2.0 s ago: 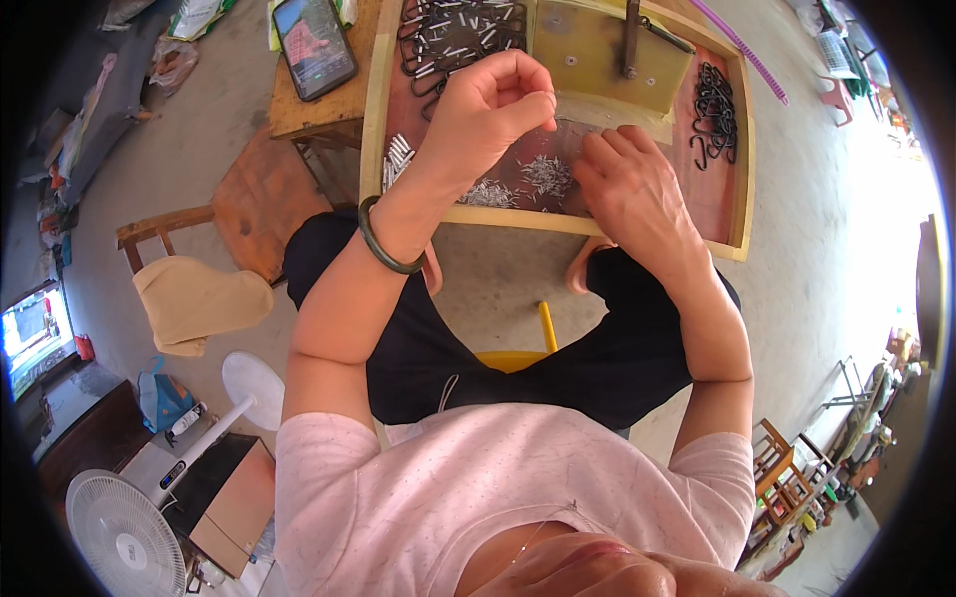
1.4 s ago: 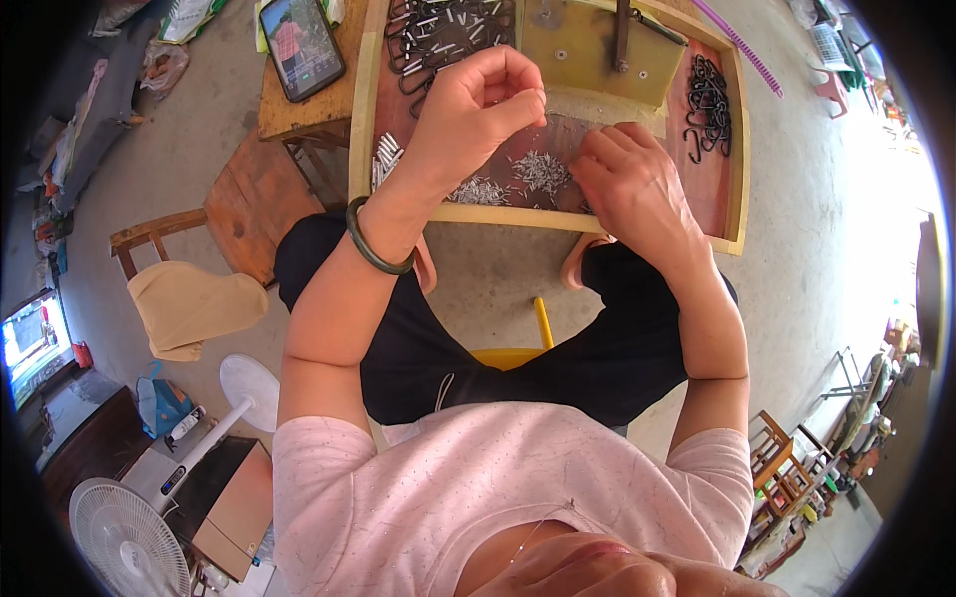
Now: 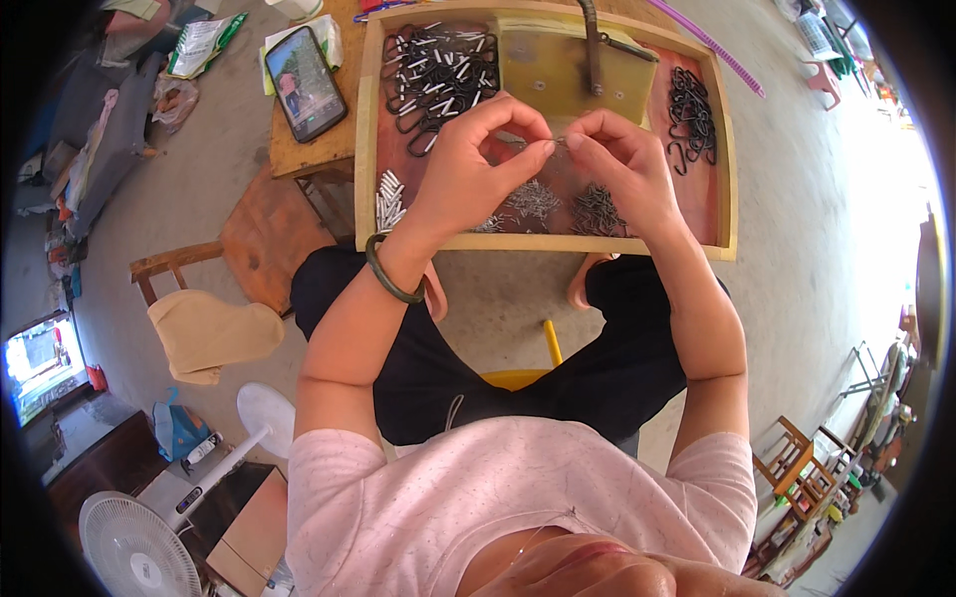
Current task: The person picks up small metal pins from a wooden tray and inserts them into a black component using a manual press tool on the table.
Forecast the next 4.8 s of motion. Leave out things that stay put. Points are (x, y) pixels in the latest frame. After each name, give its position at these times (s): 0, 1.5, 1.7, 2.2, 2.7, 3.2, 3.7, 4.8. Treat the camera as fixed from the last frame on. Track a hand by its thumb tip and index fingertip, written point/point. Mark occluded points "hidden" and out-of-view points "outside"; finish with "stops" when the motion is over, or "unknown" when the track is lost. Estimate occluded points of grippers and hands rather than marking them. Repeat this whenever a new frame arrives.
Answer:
black carabiner hook: (678, 158) (678, 158) (678, 158) (678, 158) (678, 158) (677, 158) (659, 133) (547, 80)
small silver metal tube: (554, 140) (546, 138) (548, 141) (524, 39) stops
left hand: (549, 150)/(544, 141) (536, 145)/(536, 135) (540, 150)/(540, 138) (474, 65)/(471, 44) (474, 62)/(476, 46) (505, 67)/(508, 59) (546, 88)/(542, 85) (543, 84)/(544, 98)
right hand: (567, 141)/(561, 145) (565, 146)/(555, 125) (563, 141)/(556, 127) (547, 21)/(542, 30) (572, 43)/(568, 48) (689, 159)/(693, 162) (678, 156)/(669, 148) (570, 81)/(556, 69)

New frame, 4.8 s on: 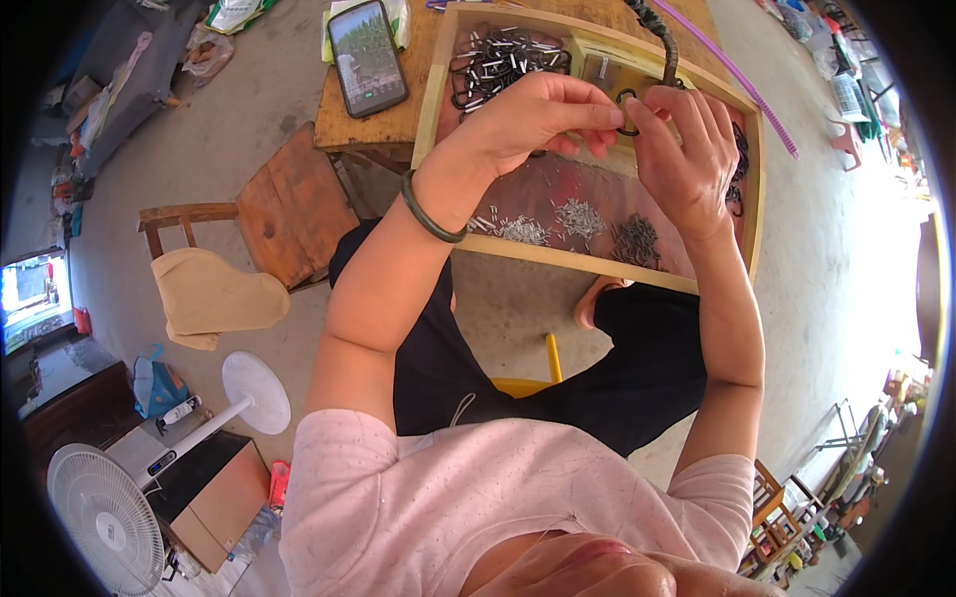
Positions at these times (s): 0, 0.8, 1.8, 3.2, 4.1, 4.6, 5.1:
black carabiner hook: (627, 113) (621, 67) (613, 63) (613, 75) stops
metal press lever: (671, 57) (671, 57) (670, 36) hidden (646, 90) stops
left hand: (620, 115)/(614, 127) (608, 72)/(584, 68) (606, 82)/(558, 93) (585, 73)/(557, 21) (592, 68)/(555, 22) stops
right hand: (644, 117)/(636, 104) (632, 85)/(640, 43) (636, 83)/(643, 30) (624, 73)/(603, 21) (520, 210)/(509, 200) (502, 204)/(485, 183) (508, 202)/(494, 192)

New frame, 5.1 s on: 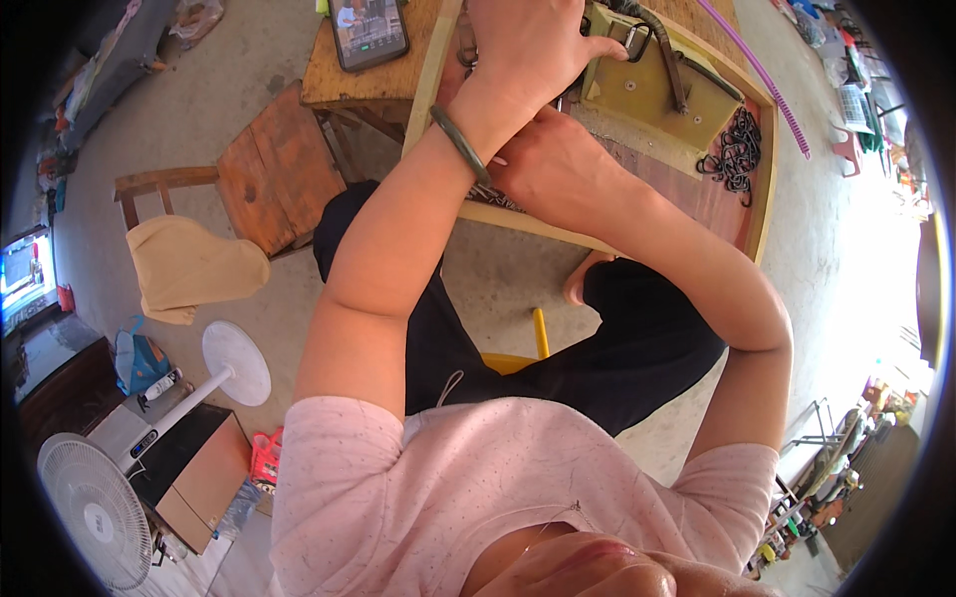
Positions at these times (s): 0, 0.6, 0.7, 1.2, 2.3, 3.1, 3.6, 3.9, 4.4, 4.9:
metal press lever: (671, 66) (680, 61) (678, 61) (675, 60) hidden (694, 65) stops
left hand: (612, 39)/outside (608, 38)/outside (609, 39)/outside (609, 37)/outside (604, 42)/outside outside outside outside (568, 62)/(559, 52) (627, 145)/(630, 129)
right hand: (509, 169)/(495, 158) (652, 36)/(656, 24) (650, 34)/(652, 21) (645, 29)/(648, 20) (643, 21)/(643, 4) (617, 205)/(602, 171) (510, 209)/(493, 196) (478, 159)/(468, 149) (588, 138)/(576, 119) (645, 141)/(644, 126)

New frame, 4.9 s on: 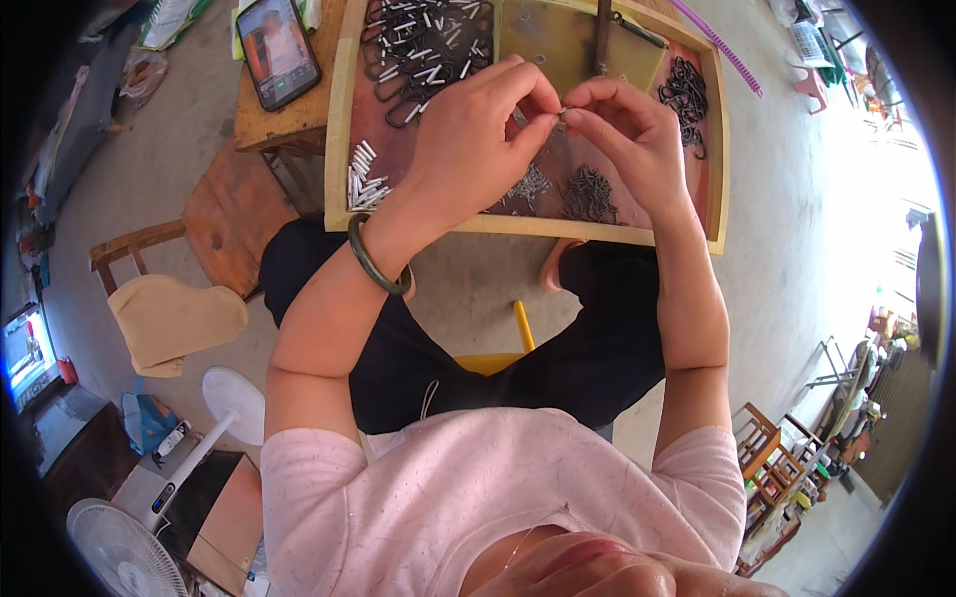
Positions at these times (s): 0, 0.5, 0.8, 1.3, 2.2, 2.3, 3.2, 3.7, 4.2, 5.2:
small silver metal tube: (562, 113) (545, 96) (555, 110) (576, 123) (478, 85) (473, 89) (505, 126) (522, 114) (519, 115) (509, 133)
left hand: (548, 119)/(546, 103) (535, 101)/(537, 87) (547, 118)/(544, 106) (565, 132)/(566, 119) (477, 86)/(474, 86) (473, 88)/(470, 89) (501, 135)/(497, 126) (516, 117)/(518, 114) (515, 123)/(510, 114) (520, 143)/(513, 127)
right hand: (569, 111)/(566, 97) (572, 186)/(572, 182) (581, 161)/(578, 155) (586, 118)/(581, 108) (510, 172)/(509, 168) (506, 173)/(508, 170) (528, 127)/(531, 115) (539, 97)/(522, 98) (540, 103)/(532, 98) (531, 122)/(533, 113)

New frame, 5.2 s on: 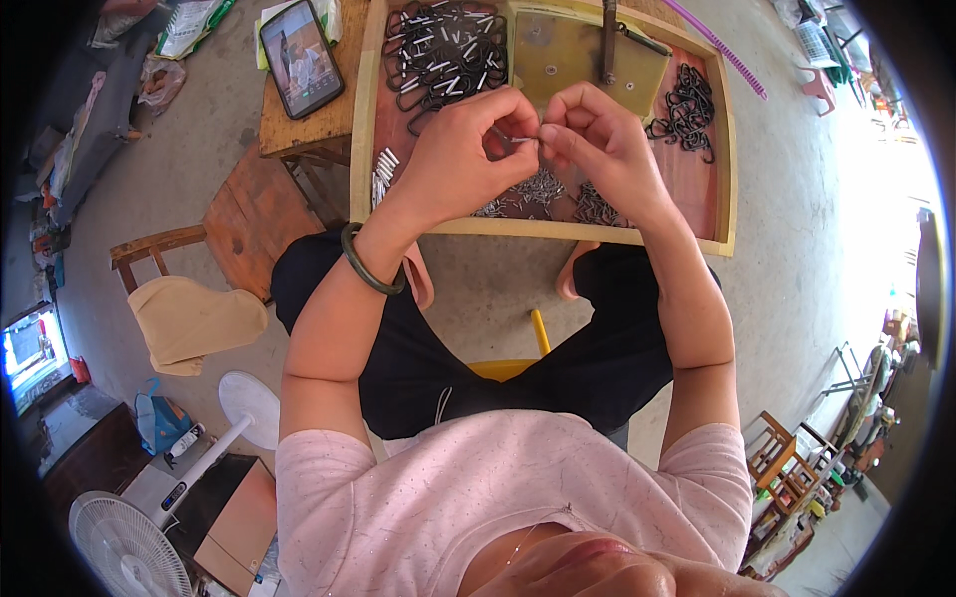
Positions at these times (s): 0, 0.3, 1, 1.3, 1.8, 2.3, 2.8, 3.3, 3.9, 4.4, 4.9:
black carabiner hook: hidden hidden hidden hidden hidden hidden (644, 127) (644, 127) (653, 131) (655, 124) (560, 49)
small silver metal tube: (523, 140) (518, 120) (525, 126) (543, 127) (547, 119) (534, 106) (542, 18) (527, 27) (536, 21) stops
left hand: (533, 150)/(526, 135) (521, 126)/(519, 116) (526, 130)/(522, 118) (529, 129)/(526, 123) (525, 125)/(533, 114) (532, 118)/(531, 95) (478, 32)/(464, 19) (469, 29)/(466, 23) (496, 28)/(494, 27) (554, 61)/(545, 60) (557, 62)/(554, 57)
right hand: (543, 129)/(545, 121) (553, 116)/(542, 120) (550, 122)/(543, 127) (550, 122)/(543, 125) (556, 120)/(546, 121) (551, 100)/(549, 88) (560, 4)/(558, 1) (553, 14)/(538, 5) (667, 143)/(659, 133) (670, 126)/(654, 107) (578, 63)/(566, 24)

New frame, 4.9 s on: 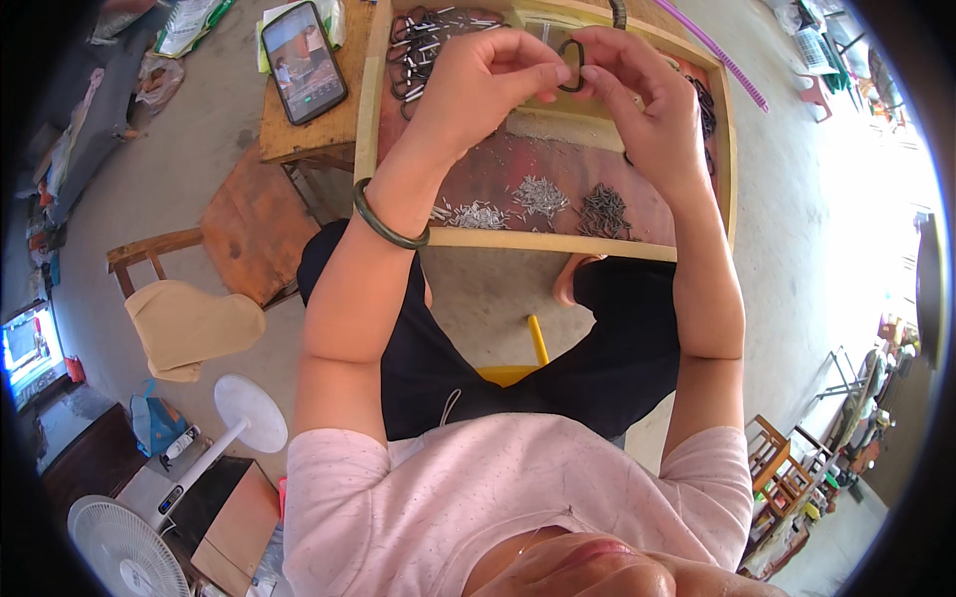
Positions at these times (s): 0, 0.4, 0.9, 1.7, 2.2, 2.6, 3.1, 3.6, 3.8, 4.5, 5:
black carabiner hook: (571, 66) (566, 29) (555, 26) (551, 32) (550, 50) (553, 52) (551, 50) (544, 47) stops
metal press lever: (618, 15) hidden hidden (620, 39) (586, 48) (586, 50) stops
left hand: (564, 76)/(561, 71) (546, 33)/(531, 32) (547, 38)/(517, 38) (538, 52)/(500, 72) (531, 21)/outside (531, 44)/outside (528, 43)/outside (535, 41)/outside stops
right hand: (585, 78)/(574, 37) (576, 65)/(574, 13) (562, 51)/(570, 1) (574, 42)/outside (567, 33)/outside (565, 32)/outside (573, 33)/outside (508, 196)/(503, 188) (505, 201)/(502, 193) (510, 185)/(509, 177) (501, 189)/(498, 180)

